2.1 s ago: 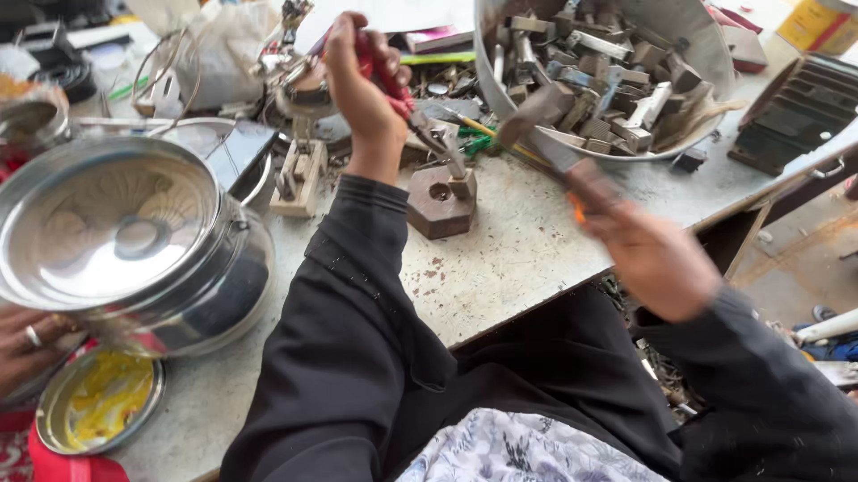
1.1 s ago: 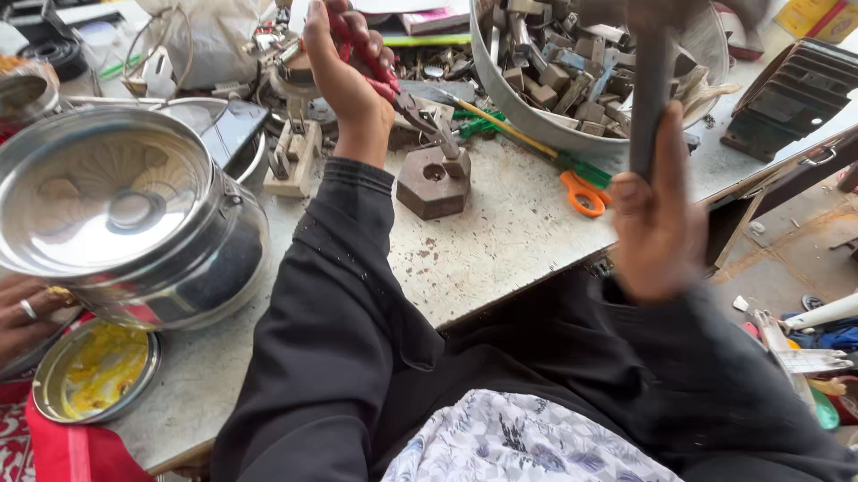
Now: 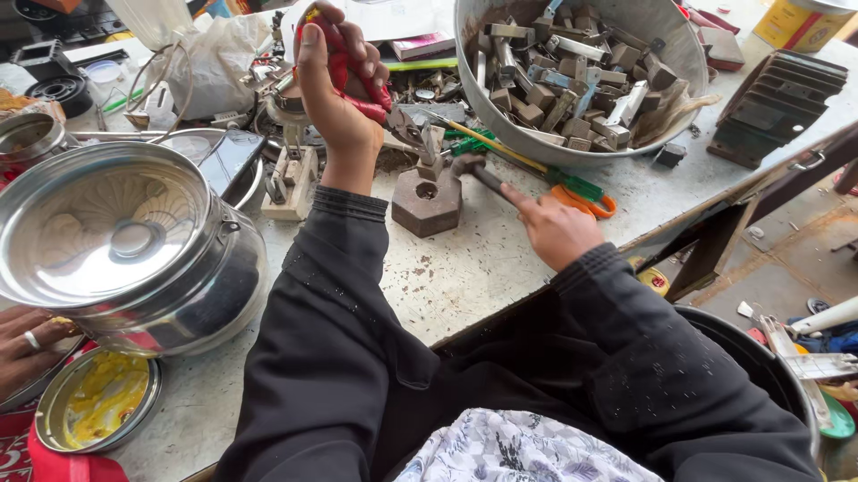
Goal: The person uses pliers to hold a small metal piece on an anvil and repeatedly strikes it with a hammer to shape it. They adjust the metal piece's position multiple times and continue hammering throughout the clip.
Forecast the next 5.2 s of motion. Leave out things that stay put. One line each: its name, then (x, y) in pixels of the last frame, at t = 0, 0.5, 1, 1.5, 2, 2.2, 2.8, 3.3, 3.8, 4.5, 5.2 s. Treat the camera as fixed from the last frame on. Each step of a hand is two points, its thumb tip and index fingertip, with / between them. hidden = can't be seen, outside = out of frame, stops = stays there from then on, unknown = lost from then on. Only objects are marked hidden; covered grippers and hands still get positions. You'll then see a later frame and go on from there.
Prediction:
red-handled pliers: (375, 104) (360, 88) (373, 70) (374, 46) (418, 48) (414, 47) (420, 40) (415, 82) (423, 77) (422, 92) (404, 101)
hammer: (509, 195) (533, 187) (559, 178) (559, 178) (559, 178) (559, 178) (559, 178) (519, 212) (548, 185) (650, 111) (519, 202)
metal latch bracket: (430, 147) (426, 134) (434, 131) (441, 107) (455, 123) (450, 124) (466, 100) (432, 140) (433, 155) (444, 160) (442, 160)
left hand: (309, 38)/(335, 19) (263, 6)/outside outside outside outside outside outside (428, 15)/(442, 29) (432, 29)/(450, 25) (407, 32)/(430, 35) (370, 19)/(396, 20)
right hand: (526, 214)/(510, 185) (424, 178)/(429, 134) (431, 172)/(423, 145) (429, 156)/(439, 124) (431, 161)/(442, 134) (432, 169)/(436, 140) (453, 167)/(472, 99) (535, 233)/(539, 219) (558, 243)/(565, 197) (618, 211)/(641, 154) (545, 238)/(539, 186)

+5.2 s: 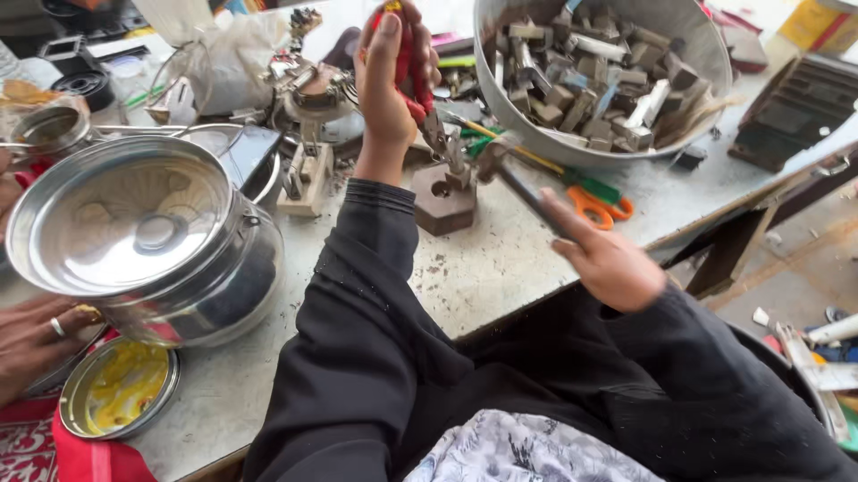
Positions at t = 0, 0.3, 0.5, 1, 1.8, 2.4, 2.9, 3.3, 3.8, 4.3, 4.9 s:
red-handled pliers: (421, 102) (421, 102) (419, 103) (417, 107) (411, 103) (424, 101) (448, 108) (445, 145) (502, 172) (522, 189) (453, 171)
hammer: (534, 204) (533, 207) (550, 198) (529, 203) (536, 202) (570, 209) (570, 209) (570, 209) (570, 209) (570, 209) (543, 194)
metal latch bracket: (457, 161) (460, 155) (457, 158) (459, 164) (457, 154) (487, 152) (495, 169) (489, 191) (510, 204) (533, 238) (503, 222)
left hand: (389, 20)/(415, 21) (384, 22)/(402, 36) (373, 29)/(403, 24) (369, 28)/(411, 26) (351, 18)/(380, 15) (344, 18)/(370, 26) (405, 8)/(431, 16) (413, 61)/(418, 62) (526, 136)/(492, 114) (510, 177)/(534, 143) (393, 123)/(439, 117)
right hand: (558, 240)/(554, 188) (561, 233)/(555, 194) (564, 246)/(560, 199) (548, 242)/(544, 195) (551, 229)/(539, 194) (471, 199)/(496, 158) (494, 213)/(499, 182) (482, 230)/(492, 175) (488, 222)/(486, 180) (519, 216)/(481, 203) (541, 230)/(542, 200)

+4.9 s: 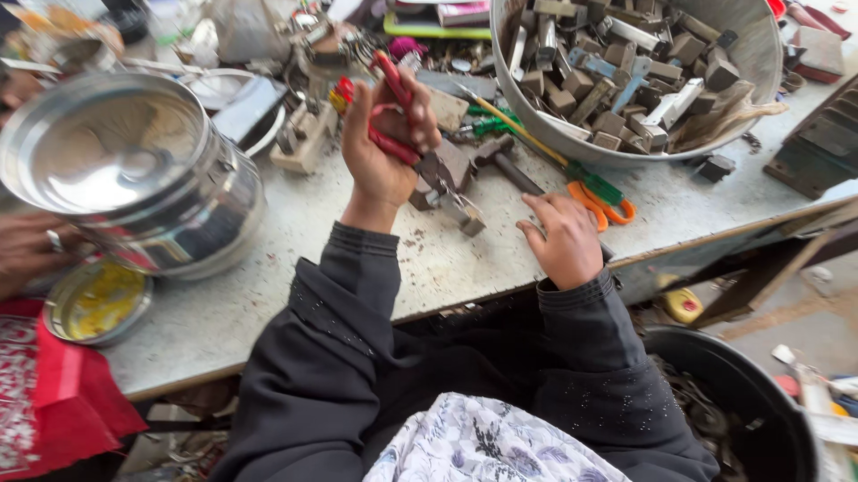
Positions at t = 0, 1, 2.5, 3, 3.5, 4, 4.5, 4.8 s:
red-handled pliers: (413, 147) (384, 133) (413, 132) (394, 136) (409, 147) (414, 148) (408, 154) (413, 170)
hammer: (530, 187) (548, 222) (598, 216) (604, 211) (702, 190) (713, 201) (547, 245) (545, 253)
metal latch bracket: (459, 208) (427, 210) (445, 209) (441, 204) (446, 196) (447, 189) (448, 201) (434, 221)
left hand: (352, 88)/(407, 89) (381, 100)/(408, 84) (419, 105)/(426, 81) (404, 112)/(421, 104) (404, 110)/(419, 128) (385, 100)/(410, 119) (355, 97)/(387, 109) (366, 104)/(430, 113)
right hand: (521, 225)/(527, 194) (559, 270)/(568, 226) (627, 284)/(623, 234) (630, 290)/(623, 243) (676, 292)/(647, 308) (646, 270)/(635, 263) (563, 290)/(568, 242) (560, 302)/(566, 254)

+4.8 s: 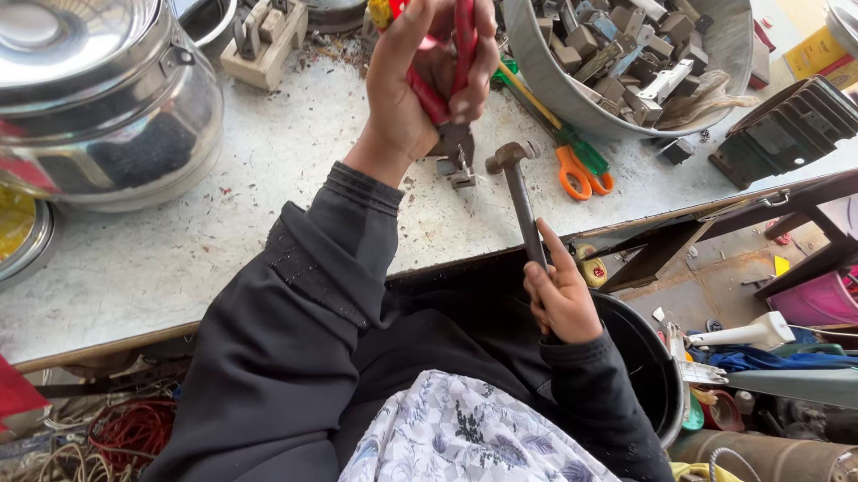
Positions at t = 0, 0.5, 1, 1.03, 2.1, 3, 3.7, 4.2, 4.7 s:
red-handled pliers: (445, 104) (441, 114) (419, 91) (416, 88) (393, 66) (408, 88) (402, 91) (417, 103) (398, 87)
hammer: (527, 221) (520, 227) (520, 213) (526, 210) (537, 212) (544, 159) stops
metal latch bracket: (459, 171) (456, 177) (452, 157) (452, 153) (447, 136) (461, 159) (468, 166) (469, 172) (455, 177)
left hand: (410, 2)/(478, 38) outside/(465, 39) (366, 4)/(406, 22) (366, 0)/(400, 18) outside outside/(381, 2) outside/(363, 13) (350, 4)/(387, 22) outside/(374, 5)
right hand: (534, 271)/(543, 224) (532, 274)/(532, 228) (524, 272)/(531, 222) (527, 274)/(536, 223) (526, 286)/(530, 236) (458, 196)/(477, 155) (471, 196)/(487, 171) (468, 198)/(483, 168) (469, 215)/(468, 181)

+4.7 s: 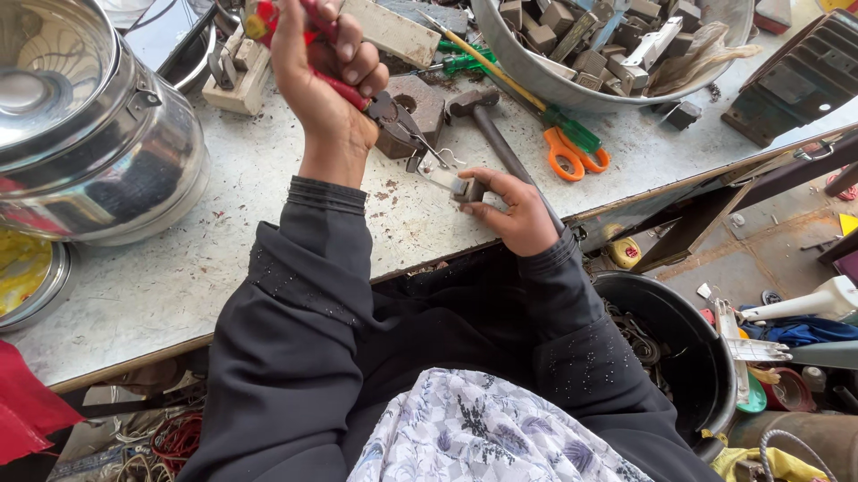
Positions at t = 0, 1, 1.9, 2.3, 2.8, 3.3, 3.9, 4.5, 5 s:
red-handled pliers: (365, 96) (308, 81) (368, 94) (366, 94) (315, 101) (344, 136) (345, 137) (329, 121) (335, 113)
metal latch bracket: (440, 175) (416, 133) (433, 137) (453, 170) (662, 107) hidden hidden hidden hidden
square metal cap: (468, 190) (546, 208) hidden hidden hidden hidden hidden hidden hidden
metal latch bracket with square head: hidden hidden hidden hidden hidden hidden outside (476, 146) (472, 149)
left hand: outside/(324, 21) (191, 23)/(246, 27) (268, 25)/(324, 32) (259, 21)/(316, 26) (207, 25)/(269, 26) (277, 62)/(322, 72) (270, 61)/(319, 52) (228, 66)/(276, 30) (216, 63)/(265, 13)
right hand: (465, 210)/(459, 176) (545, 224)/(553, 191) (536, 162)/(536, 155) (443, 186)/(451, 151) (668, 146)/(695, 128) (585, 56)/(592, 34) outside (526, 145)/(504, 120) (521, 152)/(500, 126)

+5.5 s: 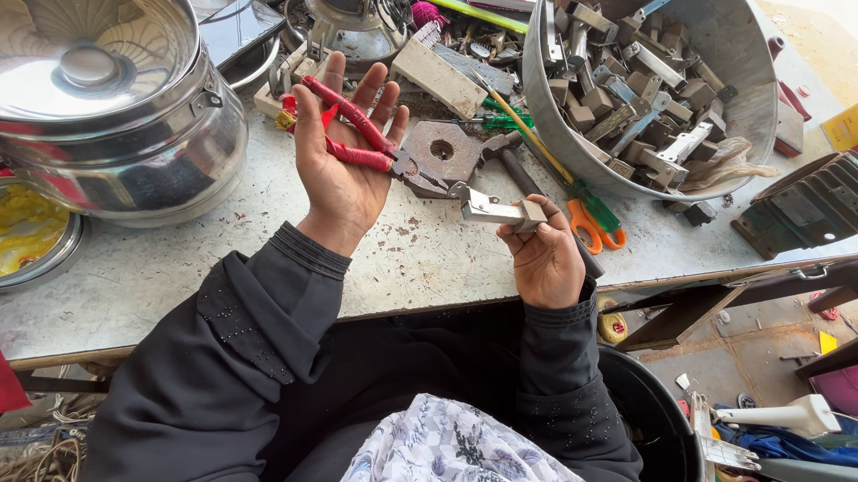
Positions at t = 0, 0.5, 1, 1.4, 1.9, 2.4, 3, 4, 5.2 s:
red-handled pliers: (387, 157) (388, 157) (383, 164) (374, 167) (379, 170) (356, 129) (351, 124) (354, 112) (367, 126)
hammer: (536, 195) (536, 195) (536, 195) (536, 195) (536, 195) (536, 195) (528, 208) (546, 246) (561, 237)
metal latch bracket with square head: (501, 212) (479, 220) (459, 220) (449, 227) (452, 231) (439, 169) (434, 163) (441, 155) (454, 166)
left hand: (291, 97)/(340, 54) (288, 97)/(333, 52) (288, 96)/(342, 95) (309, 89)/(338, 108) (331, 94)/(350, 113) (296, 62)/(317, 70) (297, 68)/(316, 85) (300, 48)/(318, 71) (323, 65)/(335, 88)
right hand: (546, 228)/(532, 197) (524, 235)/(514, 203) (504, 242)/(498, 212) (483, 254)/(482, 222) (485, 256)/(492, 218) (515, 254)/(527, 229) (543, 243)/(550, 214) (351, 475)/(352, 457) (561, 285)/(577, 255)

